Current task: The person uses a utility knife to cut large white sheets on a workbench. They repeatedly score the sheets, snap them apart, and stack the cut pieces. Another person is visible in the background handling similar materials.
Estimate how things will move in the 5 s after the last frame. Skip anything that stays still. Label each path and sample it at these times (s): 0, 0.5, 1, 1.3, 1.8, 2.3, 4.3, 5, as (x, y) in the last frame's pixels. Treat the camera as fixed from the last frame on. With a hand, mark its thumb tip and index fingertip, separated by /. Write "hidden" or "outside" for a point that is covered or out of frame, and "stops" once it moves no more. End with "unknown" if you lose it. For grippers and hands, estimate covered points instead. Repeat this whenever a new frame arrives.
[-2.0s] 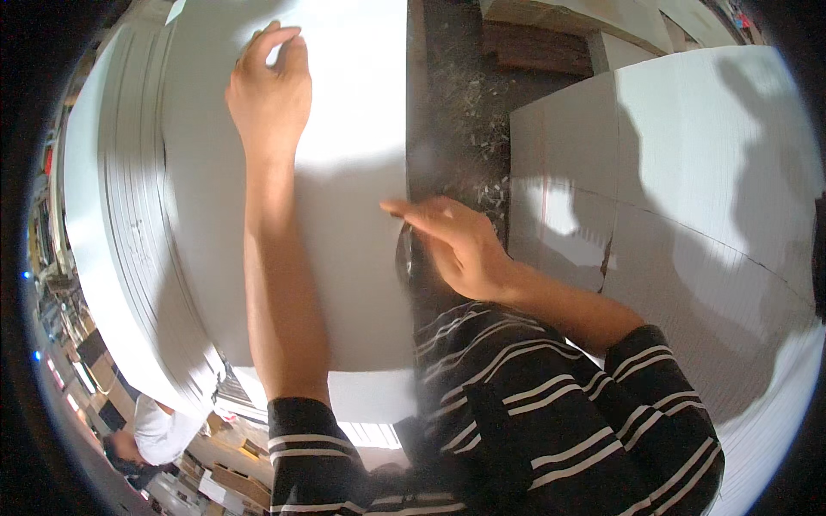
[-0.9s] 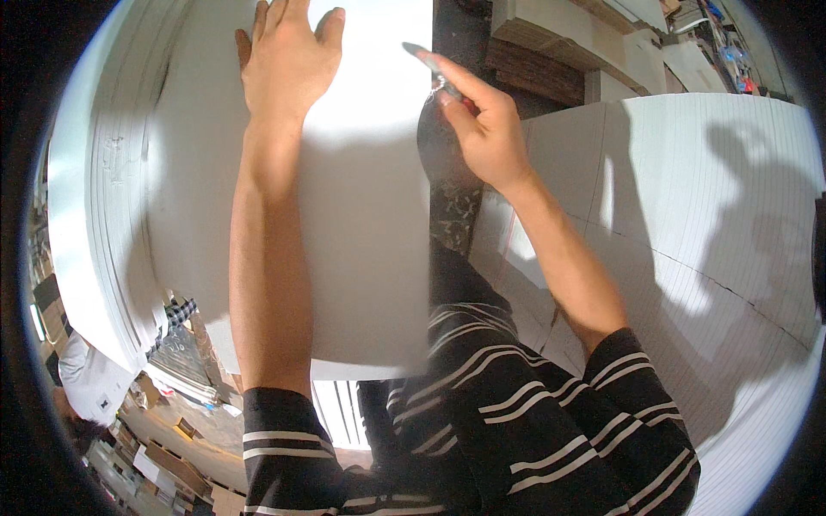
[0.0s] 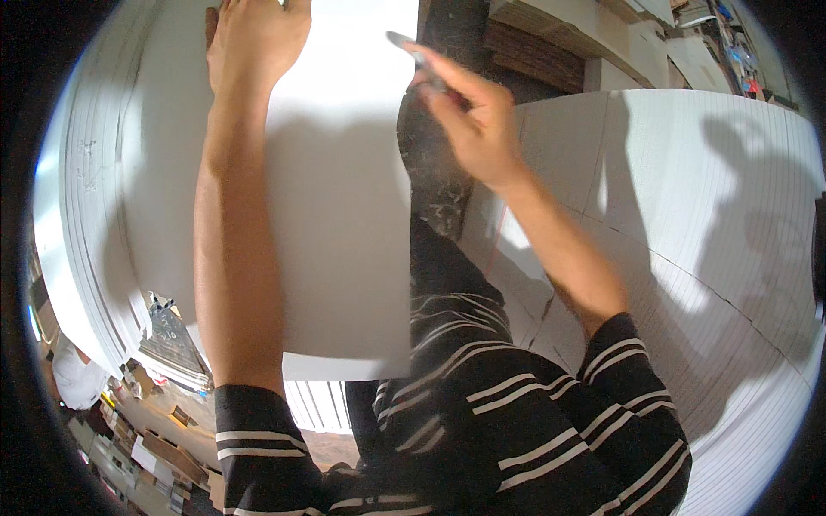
red and black utility knife: (431, 75) (462, 186) (483, 282) (479, 367) (405, 146) (466, 359) (426, 322) (408, 359)
large white notched panel: (290, 148) (290, 148) (290, 148) (290, 148) (290, 148) (285, 181) hidden (326, 198)
right hand: (427, 94)/(407, 50) (424, 166)/(384, 150) (409, 299)/(364, 290) (424, 381)/(394, 371) (398, 166)/(367, 127) (408, 377)/(380, 378) (441, 307)/(427, 295) (426, 353)/(421, 342)

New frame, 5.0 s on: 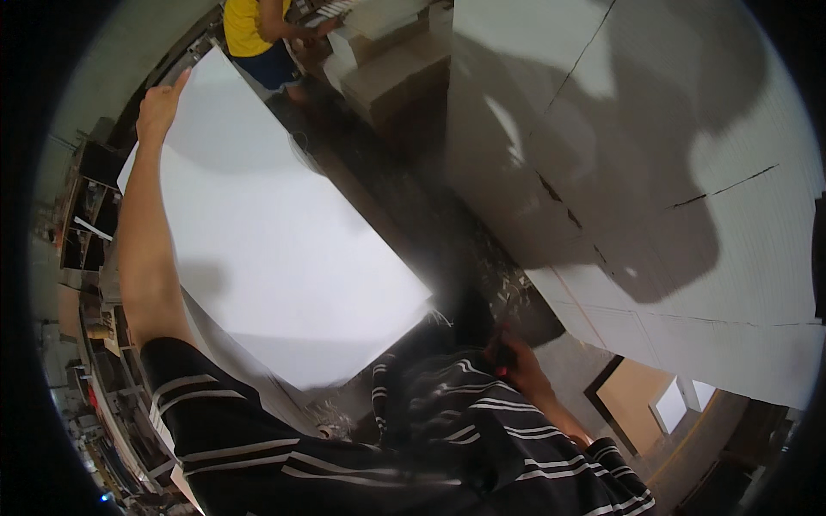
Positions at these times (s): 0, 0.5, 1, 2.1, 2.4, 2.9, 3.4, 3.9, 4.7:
red and black utility knife: (498, 351) (489, 336) (471, 324) (471, 306) (458, 286) (409, 233) (401, 230) (389, 204) (377, 181)
large white notched panel: (265, 232) (310, 264) (313, 265) (319, 273) (318, 267) (322, 268) (323, 267) stops
left hand: (188, 72)/(170, 105) (273, 123)/(260, 119) (278, 133)/(264, 123) (295, 142)/(288, 120) (296, 142)/(289, 120) (293, 146)/(285, 127) (259, 140)/(251, 128) (264, 144)/(260, 134) (249, 141)/(245, 135)
right hand: (505, 332)/(497, 329) (491, 330)/(488, 312) (474, 341)/(471, 312) (479, 321)/(471, 295) (470, 298)/(460, 275) (413, 247)/(408, 224) (407, 245)/(399, 221) (398, 215)/(387, 195) (382, 194)/(374, 176)

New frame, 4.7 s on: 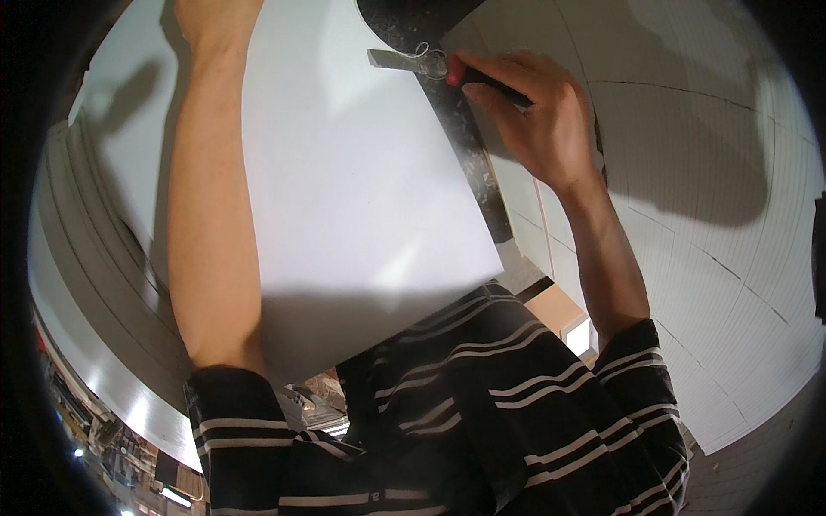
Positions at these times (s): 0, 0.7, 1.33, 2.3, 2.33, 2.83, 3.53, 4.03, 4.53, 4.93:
red and black utility knife: (467, 74) (419, 16) (422, 14) outside outside outside outside outside outside outside
large white notched panel: (290, 142) (287, 130) (287, 130) (287, 130) (287, 130) (287, 130) (287, 130) (251, 115) (231, 145) (226, 123)
left hand: outside outside outside outside outside (365, 3)/outside (353, 5)/outside (335, 18)/outside (342, 118)/(318, 37) (208, 46)/(210, 34)
right hand: (468, 96)/(467, 64) (421, 25)/(415, 4) (422, 27)/outside outside outside outside outside outside outside outside

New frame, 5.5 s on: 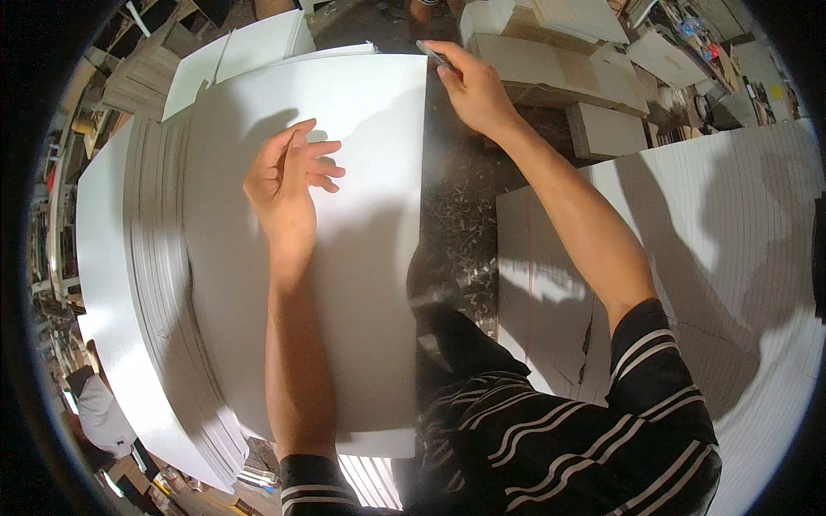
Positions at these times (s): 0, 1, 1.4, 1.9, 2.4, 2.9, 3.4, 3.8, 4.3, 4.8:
red and black utility knife: (438, 59) (433, 58) (431, 57) (483, 269) (490, 289) (435, 248) (477, 347) (499, 399) (446, 417) (509, 304)
large white notched panel: (307, 232) (307, 232) (307, 232) (307, 232) (307, 232) (307, 232) (307, 232) (307, 232) (339, 304) (369, 319)
left hand: (297, 133)/(313, 123) (296, 129)/(313, 122) (293, 130)/(310, 119) (291, 127)/(311, 117) (276, 118)/(297, 108) (282, 107)/(304, 97) (293, 96)/(314, 83) (327, 82)/(345, 57) (356, 144)/(357, 129) (373, 176)/(377, 166)
right hand: (437, 72)/(427, 46) (448, 214)/(427, 187) (422, 68)/(417, 44) (420, 263)/(395, 244) (421, 303)/(386, 288) (435, 244)/(421, 217) (435, 305)/(408, 290) (447, 419)/(416, 414) (449, 428)/(440, 407) (504, 314)/(501, 287)

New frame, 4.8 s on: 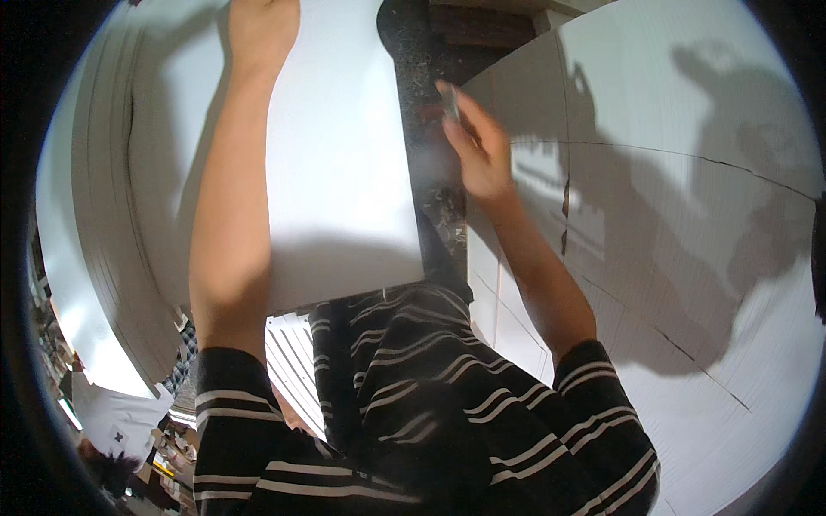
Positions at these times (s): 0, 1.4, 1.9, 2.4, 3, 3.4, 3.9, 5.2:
red and black utility knife: (450, 106) (452, 223) (453, 321) (367, 255) (239, 284) (187, 261) (78, 232) hidden
large white notched panel: (277, 116) (287, 81) (294, 113) (207, 186) (146, 175) (138, 199) (111, 212) (111, 212)
left hand: outside (286, 174)/(267, 145) (328, 337)/(270, 326) (235, 380)/(252, 383) (119, 302)/(87, 307) (124, 319)/(111, 311) outside/(187, 508) (95, 391)/(102, 386)
right hand: (445, 120)/(439, 86) (417, 213)/(422, 224) (442, 279)/(415, 247) (318, 249)/(317, 212) (214, 269)/(213, 229) (194, 274)/(191, 220) (98, 232)/(74, 184) (233, 234)/(237, 224)

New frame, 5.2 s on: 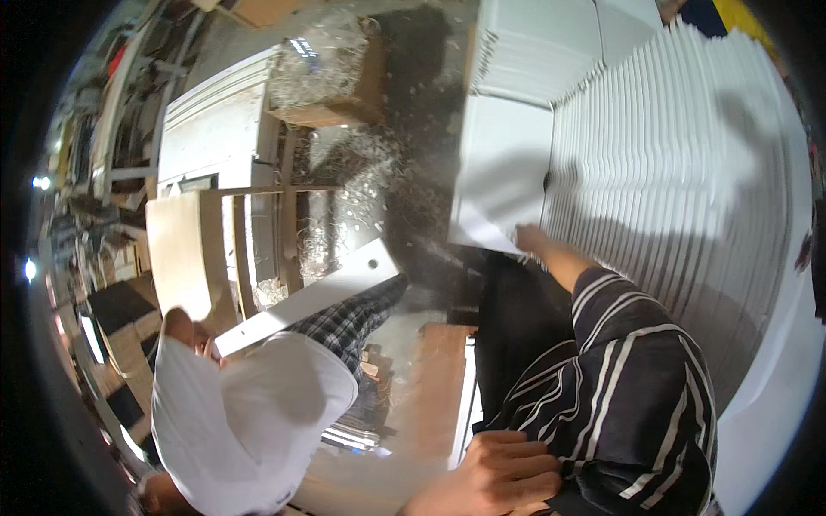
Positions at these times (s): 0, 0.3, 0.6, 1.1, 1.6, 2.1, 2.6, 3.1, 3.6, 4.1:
red and black utility knife: hidden hidden hidden hidden hidden (799, 282) (799, 282) (799, 282) (799, 282) (785, 253)
small white notched panel: (501, 174) (502, 172) (499, 171) (501, 178) (501, 196) (705, 65) hidden (775, 353) (756, 295) (762, 320)
left hand: (562, 507)/(533, 488) (486, 408)/(484, 400) (457, 390)/(456, 386) (465, 381)/(466, 372) (464, 385)/(460, 369) (561, 441)/(491, 394) unknown
right hand: (519, 246)/(520, 237) (520, 190)/(537, 184) (520, 181)/(548, 175) (524, 177)/(533, 183) (519, 93)/(521, 95) unknown

